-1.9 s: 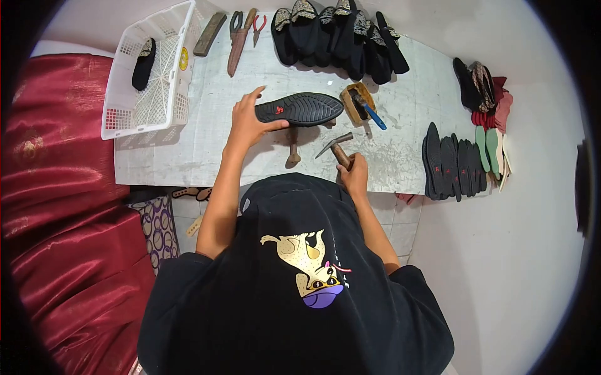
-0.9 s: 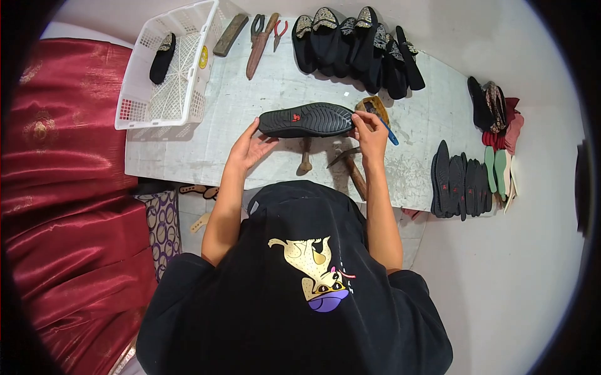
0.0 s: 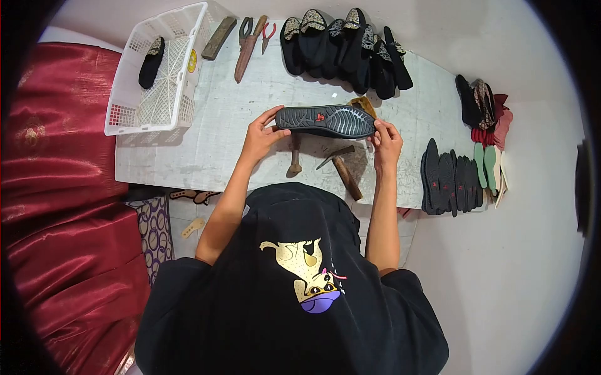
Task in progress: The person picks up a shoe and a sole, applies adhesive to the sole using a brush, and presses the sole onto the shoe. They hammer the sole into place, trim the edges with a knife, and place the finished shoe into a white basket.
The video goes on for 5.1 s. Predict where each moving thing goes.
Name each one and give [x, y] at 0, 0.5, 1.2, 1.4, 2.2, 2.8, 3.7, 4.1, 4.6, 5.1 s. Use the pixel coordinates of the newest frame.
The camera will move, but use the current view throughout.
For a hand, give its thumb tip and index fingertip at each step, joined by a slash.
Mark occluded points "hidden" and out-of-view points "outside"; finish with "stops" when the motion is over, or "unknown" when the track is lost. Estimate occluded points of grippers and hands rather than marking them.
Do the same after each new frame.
black shoe with gold patterned toe: [325, 121] [329, 120] [333, 121] [334, 120] [334, 121] [333, 121] [325, 119] [329, 119] [329, 119] [340, 119]
hammer with wooden handle: [343, 169] [343, 169] [343, 169] [343, 169] [343, 169] [332, 171] [324, 119] [328, 112] [312, 107] [297, 109]
left hand: [289, 132]/[283, 107] [291, 126]/[288, 108] [303, 130]/[308, 108] [306, 131]/[304, 105] [301, 120]/[303, 108] [307, 127]/[302, 108] [310, 130]/[306, 110] [309, 130]/[308, 110] [308, 129]/[309, 111] [307, 127]/[307, 106]
right hand: [376, 123]/[375, 119] [380, 120]/[379, 117] [383, 121]/[383, 119] [385, 120]/[384, 118] [388, 131]/[383, 130] [332, 173]/[338, 165] [322, 103]/[323, 100] [320, 110]/[328, 112] [305, 105]/[317, 109] [291, 114]/[302, 113]

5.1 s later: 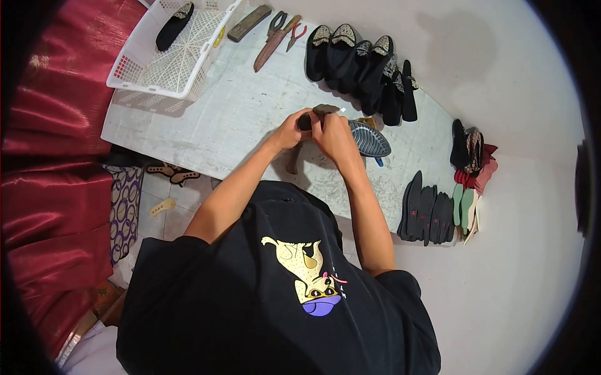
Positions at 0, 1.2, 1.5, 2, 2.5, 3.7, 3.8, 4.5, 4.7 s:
black shoe with gold patterned toe: [351, 134] [347, 134] [343, 134] [345, 133] [345, 134] [352, 134] [352, 133] [342, 129] [335, 128]
hammer with wooden handle: [327, 114] [322, 126] [336, 125] [333, 131] [352, 136] [365, 150] [372, 152] [353, 153] [357, 152]
left hand: [318, 133]/[322, 113] [316, 136]/[324, 116] [320, 139]/[321, 116] [319, 139]/[322, 116] [320, 142]/[322, 115] [336, 140]/[341, 120] [336, 143]/[340, 123] [324, 140]/[328, 120] [318, 139]/[322, 119]
right hand: [312, 117]/[320, 119] [311, 126]/[315, 129] [320, 120]/[322, 118] [317, 132]/[322, 130] [332, 132]/[335, 129] [347, 142]/[348, 139] [352, 145]/[352, 143] [337, 143]/[341, 145] [339, 143]/[341, 143]

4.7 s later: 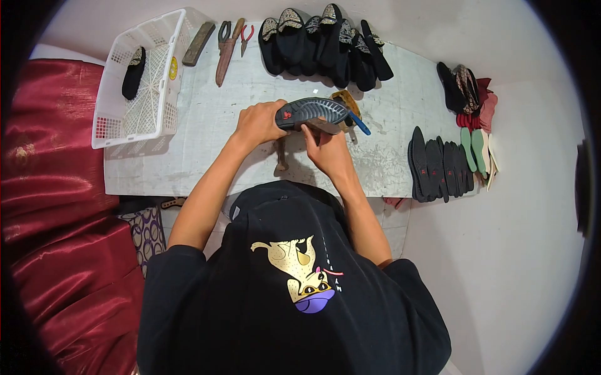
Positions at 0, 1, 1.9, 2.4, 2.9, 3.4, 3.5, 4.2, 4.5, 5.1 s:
black shoe with gold patterned toe: [302, 113] [284, 119] [301, 115] [306, 115] [308, 115] [301, 115] [299, 115] [316, 117] stops
hammer with wooden handle: [321, 130] [348, 119] [326, 98] [327, 105] [328, 105] [318, 103] [316, 102] [277, 115] [278, 119] [313, 129]
left hand: [289, 130]/[287, 109] [270, 132]/[270, 113] [285, 126]/[290, 105] [294, 127]/[300, 105] [287, 107]/[284, 103] [280, 124]/[271, 106] stops
right hand: [305, 127]/[309, 127] [333, 113]/[337, 111] [308, 98]/[317, 102] [310, 106]/[315, 107] [310, 108]/[315, 108] [300, 106]/[308, 108] [296, 106]/[303, 108] [267, 115]/[272, 113] [270, 124]/[276, 117] [299, 126]/[303, 125]

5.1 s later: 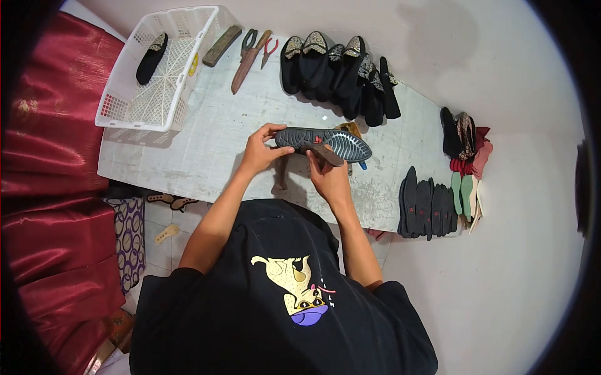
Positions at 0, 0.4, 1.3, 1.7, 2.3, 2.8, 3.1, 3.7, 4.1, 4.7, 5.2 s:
black shoe with gold patterned toe: [323, 143] [323, 143] [296, 141] stops
hammer with wooden handle: [323, 157] [334, 154] [323, 139] [325, 151] [328, 156] [332, 160] [333, 160] [336, 171] [339, 200] [338, 209] [357, 194]
left hand: [292, 150]/[286, 126] [298, 151]/[315, 123] [286, 156]/[293, 126] [277, 157]/[283, 125] [289, 162]/[289, 126] [300, 162]/[299, 123] [301, 162]/[302, 124] [302, 161]/[302, 125] [302, 160]/[301, 122] [326, 206]/[328, 193] [336, 184]/[332, 181]
right hand: [311, 152]/[315, 151] [319, 149]/[320, 147] [306, 133]/[312, 133] [309, 144]/[315, 145] [313, 151]/[316, 149] [314, 152]/[317, 149] [315, 152]/[317, 150] [317, 157]/[318, 156] [328, 182]/[330, 186] [333, 202]/[337, 195] [344, 194]/[349, 186]

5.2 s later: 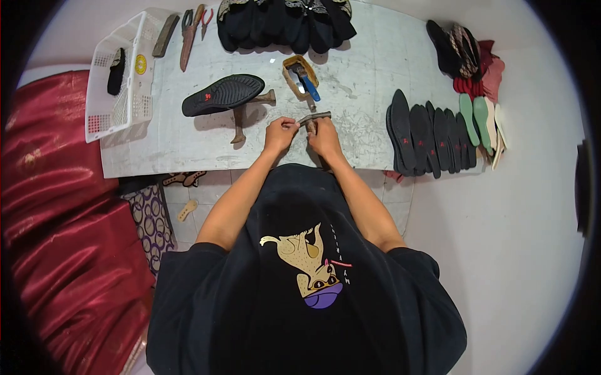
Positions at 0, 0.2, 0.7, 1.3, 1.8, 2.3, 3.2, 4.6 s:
black shoe with gold patterned toe: [223, 96] [223, 96] [223, 96] [222, 96] [222, 94] [222, 95] [223, 93] [235, 86]
left hand: [296, 124]/[293, 122] [296, 125]/[294, 122] [285, 136]/[287, 126] [180, 114]/[191, 109] [185, 108]/[191, 100] [185, 108]/[192, 100] [185, 100]/[189, 92] [193, 89]/[195, 79]
right hand: [308, 133]/[313, 124] [311, 130]/[316, 121] [307, 133]/[314, 124] [242, 96]/[251, 94] [242, 92]/[254, 86] [246, 92]/[261, 76] [258, 88]/[264, 77] [277, 85]/[286, 74]

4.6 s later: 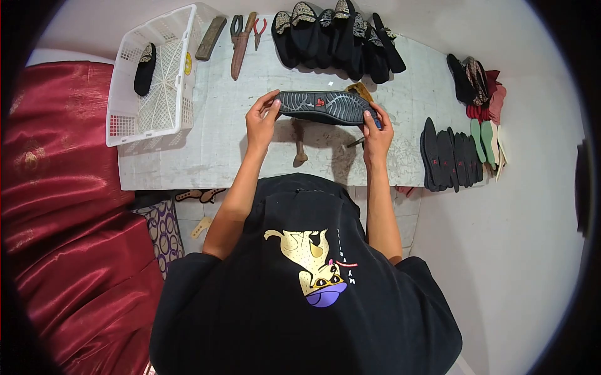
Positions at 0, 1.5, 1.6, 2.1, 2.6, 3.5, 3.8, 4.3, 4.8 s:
black shoe with gold patterned toe: [325, 107] [375, 104] [375, 105] [381, 116] [365, 123] [238, 107] [185, 109] [161, 81] [171, 69]
left hand: [278, 101]/[278, 91] [337, 106]/[333, 89] [337, 109]/[333, 96] [345, 138]/[346, 128] [332, 160]/[334, 150] [210, 162]/[213, 150] [160, 163]/[167, 149] [136, 124]/[145, 117] [150, 90]/[154, 92]
right hand: [366, 113]/[370, 104] [420, 106]/[417, 98] [422, 105]/[416, 99] [438, 94]/[414, 95] [410, 106]/[399, 100] [253, 66]/[249, 68] [187, 70]/[189, 72] [160, 46]/[167, 48] [175, 43]/[177, 47]

